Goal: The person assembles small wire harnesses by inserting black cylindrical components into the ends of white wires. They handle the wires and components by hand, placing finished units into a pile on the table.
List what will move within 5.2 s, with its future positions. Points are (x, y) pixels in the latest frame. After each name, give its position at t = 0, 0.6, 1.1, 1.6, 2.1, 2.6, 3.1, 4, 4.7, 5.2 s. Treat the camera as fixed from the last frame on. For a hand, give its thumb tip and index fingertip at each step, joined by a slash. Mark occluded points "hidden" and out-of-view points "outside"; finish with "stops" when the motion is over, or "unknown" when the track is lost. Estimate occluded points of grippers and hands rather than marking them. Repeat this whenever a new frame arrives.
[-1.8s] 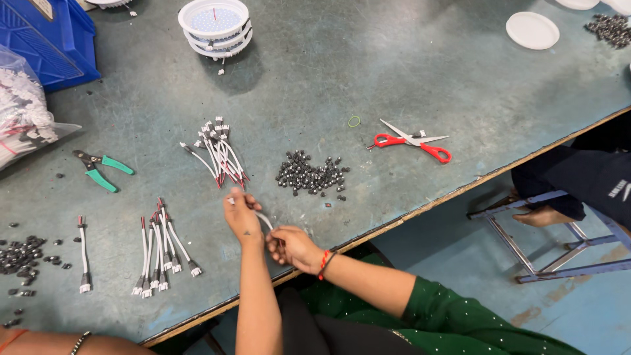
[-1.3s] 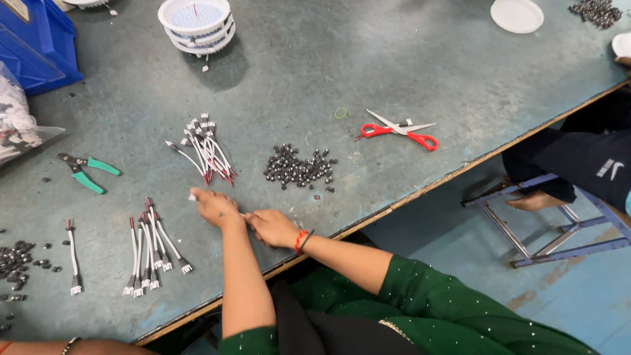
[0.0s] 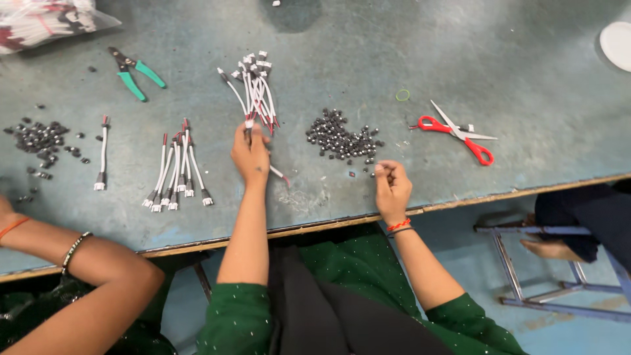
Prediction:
white wire with connector: (268, 163) (250, 91) hidden hidden hidden hidden hidden hidden hidden hidden
left hand: (254, 122)/(254, 121) (239, 82)/(229, 74) (285, 141)/(271, 119) (294, 149)/(284, 129) (291, 144)/(276, 121) (288, 148)/(275, 133) (283, 142)/(269, 127) (301, 117)/(271, 97) (298, 117)/(275, 98) (295, 117)/(267, 98)
right hand: (377, 167)/(378, 166) (368, 167)/(370, 167) (364, 169)/(367, 168) (361, 170)/(364, 169) (361, 170)/(363, 169) (360, 170)/(364, 169) (361, 170)/(364, 169) (374, 154)/(378, 155) stops

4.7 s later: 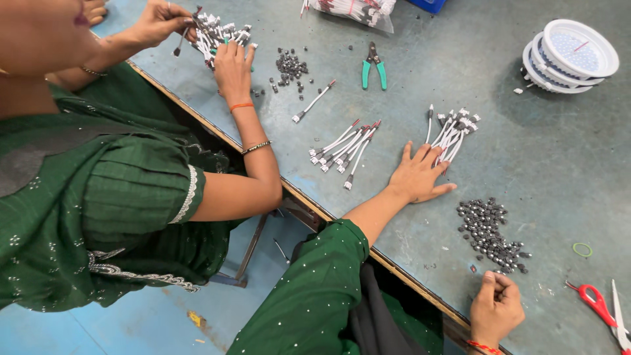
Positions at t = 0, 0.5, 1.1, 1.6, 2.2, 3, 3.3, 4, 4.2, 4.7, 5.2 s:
left hand: (453, 188)/(446, 159) (448, 185)/(439, 154) (434, 185)/(436, 161) (435, 183)/(434, 159) (428, 184)/(431, 176) outside outside outside outside outside (529, 279)/(586, 290)
right hand: (490, 273)/(492, 279) (489, 274)/(491, 280) (476, 279)/(477, 280) (472, 278)/(474, 280) (467, 276)/(470, 278) (466, 277)/(470, 278) (467, 277)/(470, 279) (468, 277)/(471, 279) (466, 275)/(470, 277) (468, 275)/(476, 276) (467, 280)/(472, 285)

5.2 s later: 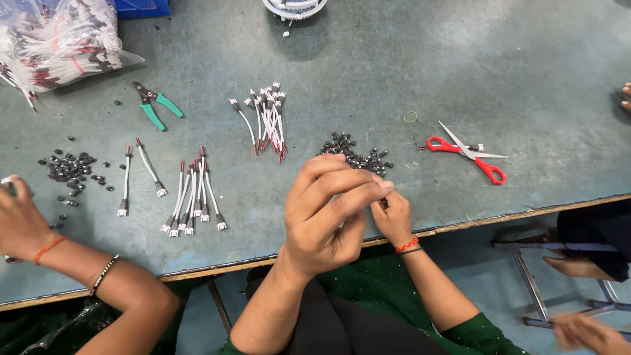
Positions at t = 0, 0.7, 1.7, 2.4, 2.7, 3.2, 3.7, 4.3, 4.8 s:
left hand: (359, 198)/(379, 185) (378, 222)/(353, 191) (324, 213)/(318, 209) (322, 213)/(317, 208) (318, 211)/(314, 207) (314, 212)/(310, 208) (322, 218)/(317, 213) (329, 216)/(322, 199) (332, 212)/(325, 198)
right hand: (371, 196)/(377, 196) (367, 195)/(370, 194) (365, 198)/(367, 197) (403, 204)/(364, 211) (349, 214)/(348, 211) (343, 216)/(345, 215) (348, 213)/(352, 209) (360, 208)/(365, 205) (358, 208)/(359, 207)

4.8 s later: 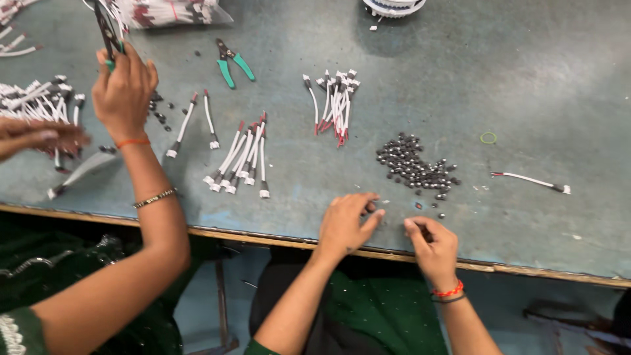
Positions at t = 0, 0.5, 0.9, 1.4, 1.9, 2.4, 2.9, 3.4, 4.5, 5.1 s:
white wire with connector: (263, 162) (263, 162) (263, 162) (263, 162) (263, 162) (263, 162) (266, 159) (285, 177) (285, 182) (313, 190)
left hand: (382, 214)/(376, 197) (374, 206)/(373, 189) (373, 209)/(372, 193) (373, 208)/(371, 194) (330, 177)/(323, 169) (291, 176)/(286, 164) (285, 180)/(277, 172) (287, 182)/(281, 175) (287, 180)/(284, 177) (313, 194)/(309, 188)
right hand: (408, 221)/(409, 219) (374, 201)/(374, 199) (374, 205)/(374, 201) (375, 200)/(375, 199) (385, 189)/(385, 192) (385, 191)/(387, 192) (383, 198)/(383, 198) (383, 194)/(385, 194) stops

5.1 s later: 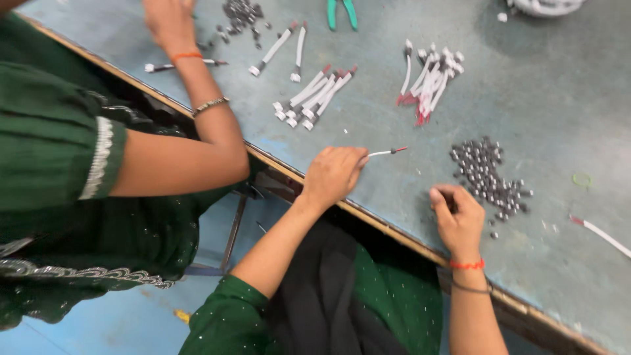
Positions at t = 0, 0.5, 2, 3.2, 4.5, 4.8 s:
white wire with connector: (373, 155) (405, 186) (365, 124) (367, 113) (396, 78) (399, 80)
left hand: (366, 162)/(365, 154) (410, 191)/(403, 183) (359, 79)/(367, 97) (381, 78)/(372, 91) (417, 44)/(404, 31) (389, 103)/(384, 94)
right hand: (434, 192)/(437, 190) (428, 193)/(431, 185) (376, 146)/(380, 155) (410, 229)/(392, 240) (521, 228)/(515, 233) (521, 227)/(516, 232)

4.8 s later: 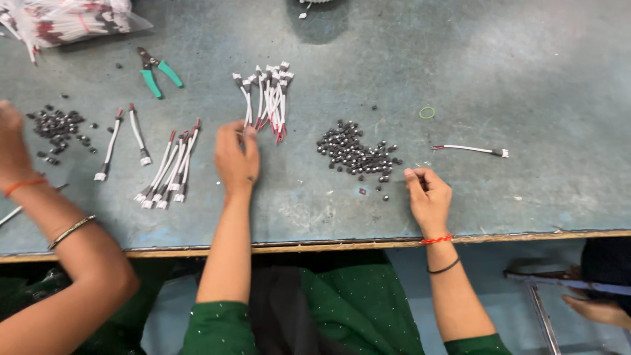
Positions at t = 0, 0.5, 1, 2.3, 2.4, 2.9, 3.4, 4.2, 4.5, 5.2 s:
left hand: (249, 132)/(242, 126) (273, 165)/(269, 163) (276, 167)/(271, 165) (276, 158)/(272, 159) (276, 159)/(273, 160) (240, 163)/(231, 154) (201, 181)/(179, 173) (175, 179)/(173, 186) stops
right hand: (409, 171)/(410, 176) (411, 172)/(410, 176) (410, 172)/(411, 177) (410, 172)/(411, 177) (410, 173)/(410, 176) (409, 173)/(410, 177) (405, 181)/(404, 184) (378, 198)/(383, 200) (371, 203)/(377, 207) (368, 209)/(374, 212)

